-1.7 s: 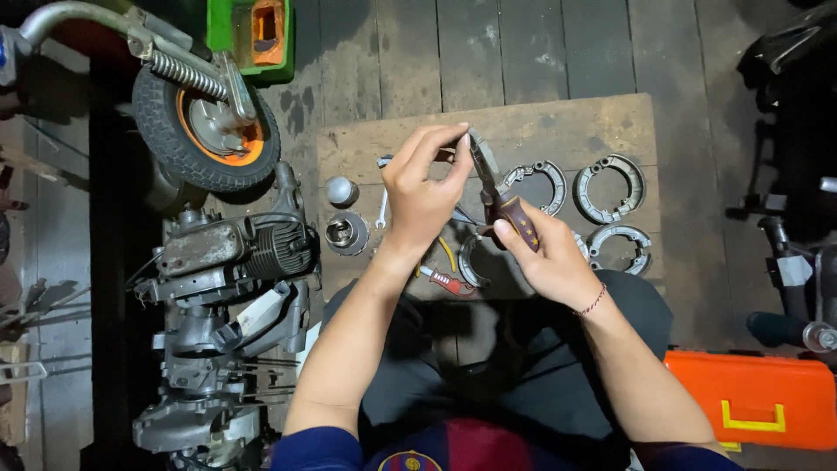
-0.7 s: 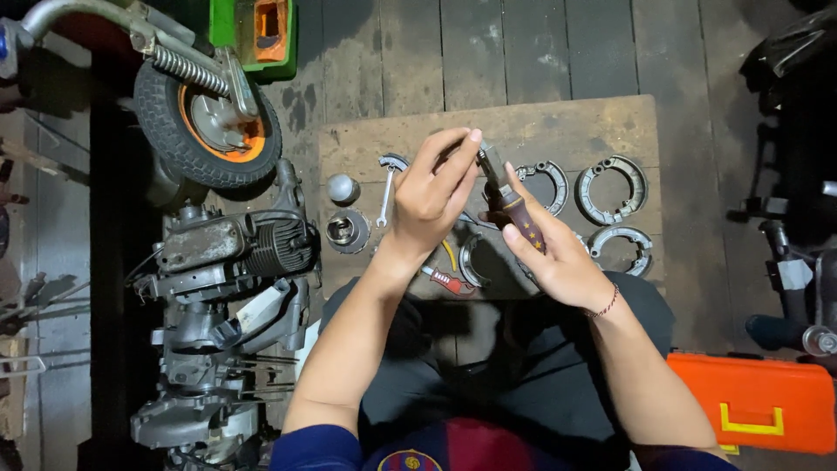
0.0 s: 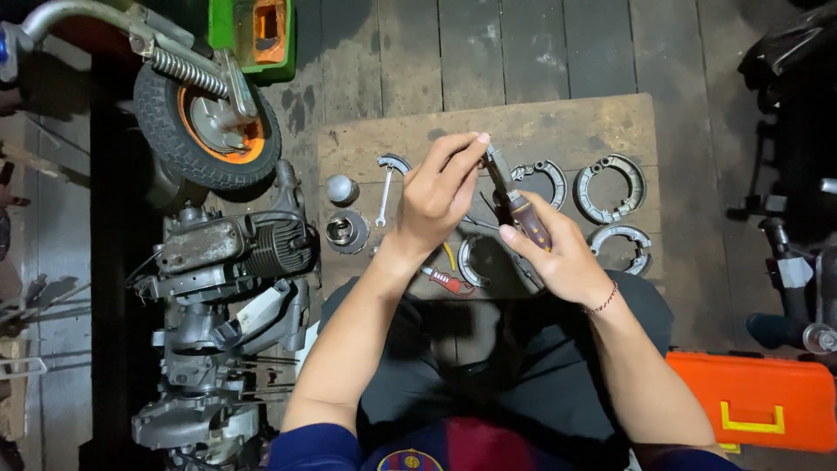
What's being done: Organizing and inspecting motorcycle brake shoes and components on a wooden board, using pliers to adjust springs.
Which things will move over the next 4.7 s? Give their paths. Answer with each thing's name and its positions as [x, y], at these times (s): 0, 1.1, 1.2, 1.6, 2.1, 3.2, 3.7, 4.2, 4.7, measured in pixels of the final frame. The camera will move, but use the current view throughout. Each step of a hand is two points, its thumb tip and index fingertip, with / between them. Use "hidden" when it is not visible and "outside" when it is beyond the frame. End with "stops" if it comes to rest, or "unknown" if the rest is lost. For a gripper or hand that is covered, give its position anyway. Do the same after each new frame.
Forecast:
small dark metal clip: [488, 147] [486, 150] [486, 150] [487, 150] [486, 150] [482, 151] [481, 151] [474, 137] [459, 121]
left hand: [475, 151]/[489, 136] [476, 152]/[487, 142] [476, 152]/[487, 142] [476, 152]/[486, 145] [478, 150]/[488, 144] [474, 151]/[484, 146] [474, 151]/[484, 146] [460, 141]/[472, 133] [450, 129]/[451, 113]
right hand: [508, 238]/[504, 202] [521, 258]/[502, 206] [521, 257]/[502, 206] [523, 258]/[502, 211] [524, 261]/[499, 221] [515, 259]/[503, 235] [514, 260]/[506, 241] [518, 263]/[497, 233] [529, 262]/[492, 213]

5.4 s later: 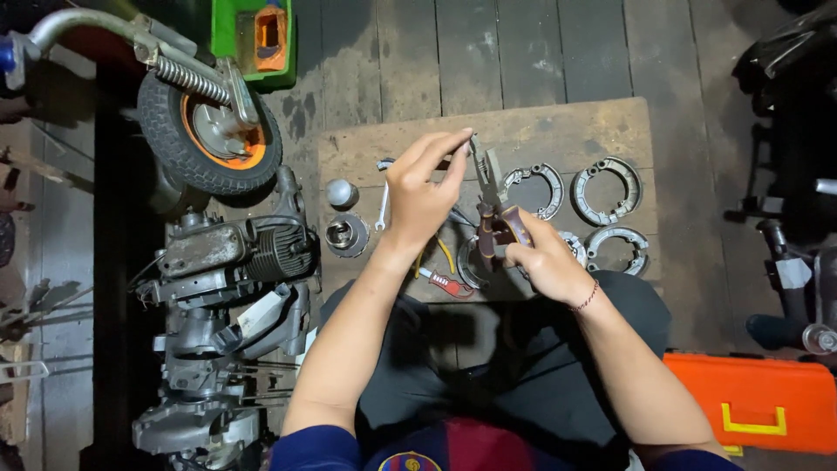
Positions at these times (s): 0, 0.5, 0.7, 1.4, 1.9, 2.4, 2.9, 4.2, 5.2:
pliers with dark maroon handles: [497, 211] [496, 211] [497, 211] [497, 210] [497, 210] [496, 210] [509, 209] [535, 194] [530, 197]
small dark metal clip: [473, 139] [481, 148] [479, 148] [477, 151] [475, 152] [474, 151] [456, 133] [454, 118] [456, 127]
left hand: [462, 141]/[472, 132] [470, 149]/[484, 139] [468, 150]/[484, 138] [466, 151]/[481, 142] [466, 150]/[479, 143] [465, 148]/[479, 141] [443, 132]/[456, 116] [442, 131]/[447, 113] [442, 132]/[448, 126]
right hand: [508, 265]/[497, 246] [503, 269]/[501, 257] [508, 269]/[507, 259] [500, 262]/[493, 254] [518, 259]/[491, 237] [501, 266]/[485, 246] [526, 258]/[489, 209] [525, 220]/[520, 211] [520, 226]/[517, 221]

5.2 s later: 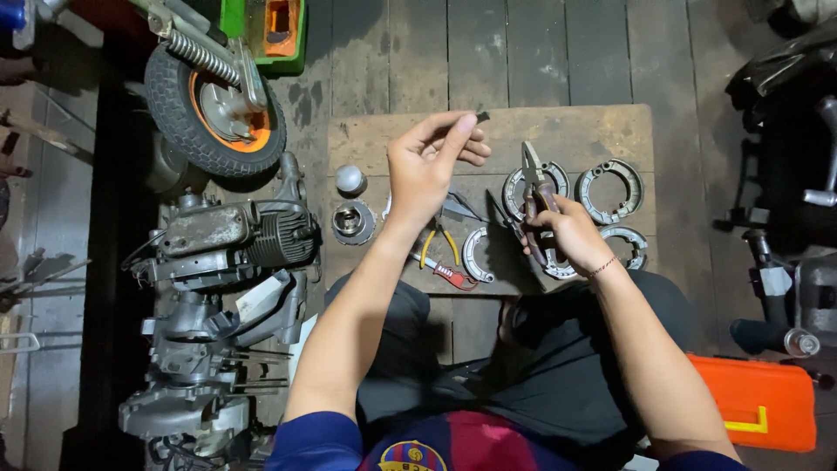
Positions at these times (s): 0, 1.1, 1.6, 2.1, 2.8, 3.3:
pliers with dark maroon handles: [539, 194] [537, 203] [536, 203] [536, 204] [536, 205] [522, 208]
small dark metal clip: [483, 116] [521, 181] [519, 177] [523, 177] [521, 180] [476, 130]
left hand: [469, 121]/[473, 115] [511, 182]/[512, 174] [510, 177]/[512, 167] [517, 183]/[515, 172] [513, 186]/[514, 176] [476, 148]/[475, 138]
right hand: [527, 223]/[524, 217] [516, 235]/[517, 233] [518, 236]/[520, 235] [518, 237]/[519, 236] [517, 237]/[519, 234] [521, 222]/[542, 214]

